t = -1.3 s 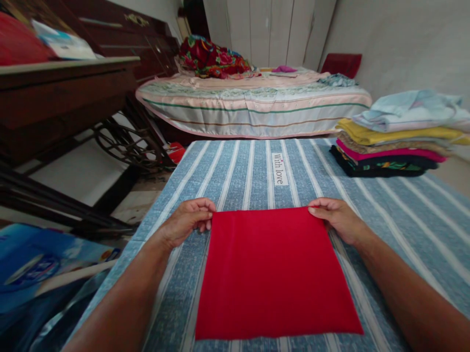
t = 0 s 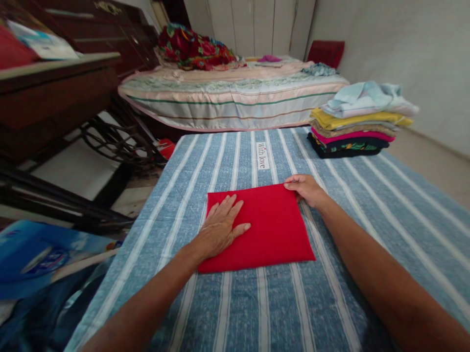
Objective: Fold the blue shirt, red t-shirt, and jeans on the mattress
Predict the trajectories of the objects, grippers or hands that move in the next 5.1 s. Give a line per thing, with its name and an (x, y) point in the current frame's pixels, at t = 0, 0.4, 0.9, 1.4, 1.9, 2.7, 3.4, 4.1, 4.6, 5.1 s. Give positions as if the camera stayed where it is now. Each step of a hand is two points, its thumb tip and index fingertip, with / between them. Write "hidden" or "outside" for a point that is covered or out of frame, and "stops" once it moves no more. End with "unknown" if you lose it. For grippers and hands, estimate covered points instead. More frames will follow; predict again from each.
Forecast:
red t-shirt: (258, 226) (258, 226) (254, 220) (271, 289) (267, 282) (266, 302) (269, 318) (265, 326) (269, 304) outside
left hand: (246, 226)/(241, 204) (216, 276)/(234, 243) (208, 253)/(227, 242) (219, 249)/(221, 234) (214, 256)/(218, 257) (217, 325)/(218, 307) outside outside/(202, 351) outside/(306, 318) outside
right hand: (286, 185)/(286, 185) (296, 256)/(277, 238) (311, 237)/(293, 239) (307, 229)/(294, 220) (303, 235)/(301, 223) (313, 305)/(311, 291) (223, 279)/(211, 278) (204, 329)/(203, 344) (211, 287)/(205, 304) (328, 236)/(303, 212)

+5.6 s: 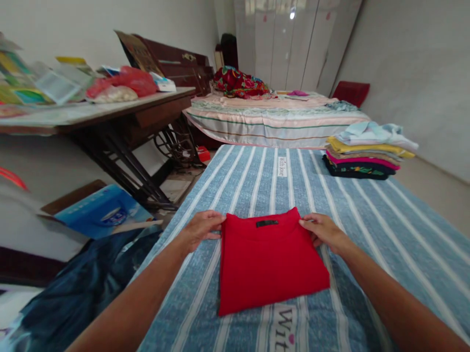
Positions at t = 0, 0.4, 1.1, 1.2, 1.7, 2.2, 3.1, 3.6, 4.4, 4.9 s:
left hand: (230, 219)/(226, 220) (233, 220)/(232, 219) (238, 228)/(239, 219) (251, 235)/(246, 222) (253, 239)/(243, 222) (252, 238)/(244, 221) (225, 229)/(224, 227) (232, 240)/(227, 243) (276, 247)/(278, 240) (312, 252)/(310, 236)
right hand: (297, 224)/(300, 224) (298, 224)/(299, 219) (284, 238)/(287, 221) (275, 243)/(284, 220) (274, 245)/(284, 223) (274, 242)/(284, 222) (311, 227)/(307, 225) (306, 236)/(306, 235) (318, 255)/(317, 254) (319, 262)/(319, 260)

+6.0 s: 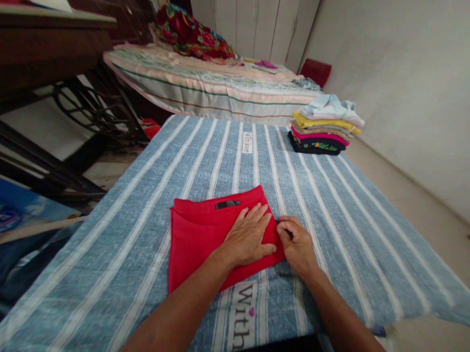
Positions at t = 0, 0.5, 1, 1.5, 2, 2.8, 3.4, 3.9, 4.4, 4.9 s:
left hand: (275, 250)/(272, 217) (274, 249)/(271, 217) (275, 248)/(272, 216) (277, 251)/(272, 217) (274, 249)/(271, 216) (273, 250)/(266, 207) (226, 219)/(228, 203) (204, 230)/(199, 212) (175, 233)/(170, 221) (175, 233)/(171, 233)
right hand: (281, 229)/(276, 234) (274, 225)/(267, 228) (276, 224)/(268, 230) (325, 288)/(324, 303) unknown

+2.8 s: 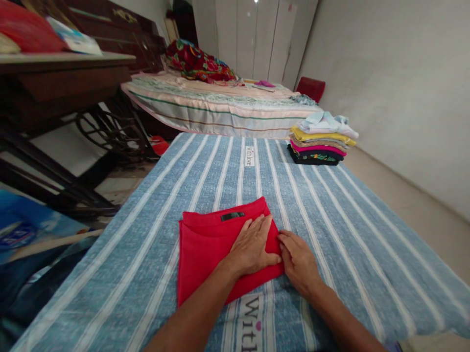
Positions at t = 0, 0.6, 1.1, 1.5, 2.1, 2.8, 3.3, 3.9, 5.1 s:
left hand: (278, 261)/(270, 218) (233, 230)/(234, 214) (212, 241)/(207, 223) (186, 243)/(181, 232) (187, 243)/(182, 244) (193, 235)/(188, 241) stops
right hand: (285, 247)/(276, 238) (266, 232)/(260, 219) (245, 234)/(253, 215) (271, 220)/(271, 213) (277, 226)/(275, 226) (273, 225)/(271, 230) stops

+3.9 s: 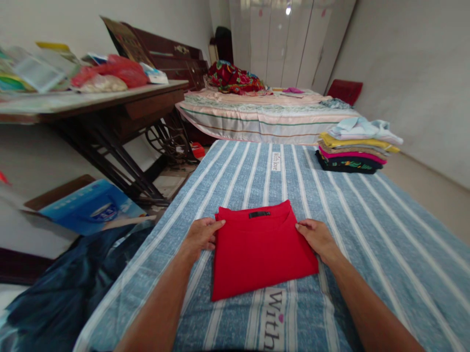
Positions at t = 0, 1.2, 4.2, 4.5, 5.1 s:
red t-shirt: (261, 249) (261, 249) (296, 219) (299, 219) (301, 239)
right hand: (296, 225)/(294, 229) (296, 225)/(294, 229) (323, 217)/(323, 221) (325, 217)/(324, 221) (327, 228)/(328, 228)

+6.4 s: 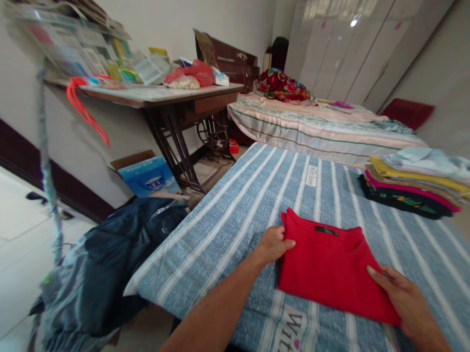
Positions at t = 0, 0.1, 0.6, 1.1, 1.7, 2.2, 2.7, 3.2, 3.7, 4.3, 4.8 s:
red t-shirt: (332, 267) (331, 267) (327, 266) (314, 261) (310, 252) (393, 239) (425, 242) (427, 243) (431, 244) (426, 241) (432, 240)
left hand: (296, 245)/(292, 242) (296, 245)/(292, 242) (297, 243)/(292, 240) (304, 233)/(297, 233) unknown
right hand: (365, 266)/(366, 265) (365, 266)/(366, 265) (365, 264)/(364, 263) (374, 258)/(358, 252) (380, 249)/(366, 241) (459, 235)/(453, 229) outside outside outside (446, 229)/(457, 226) (403, 226)/(410, 224)

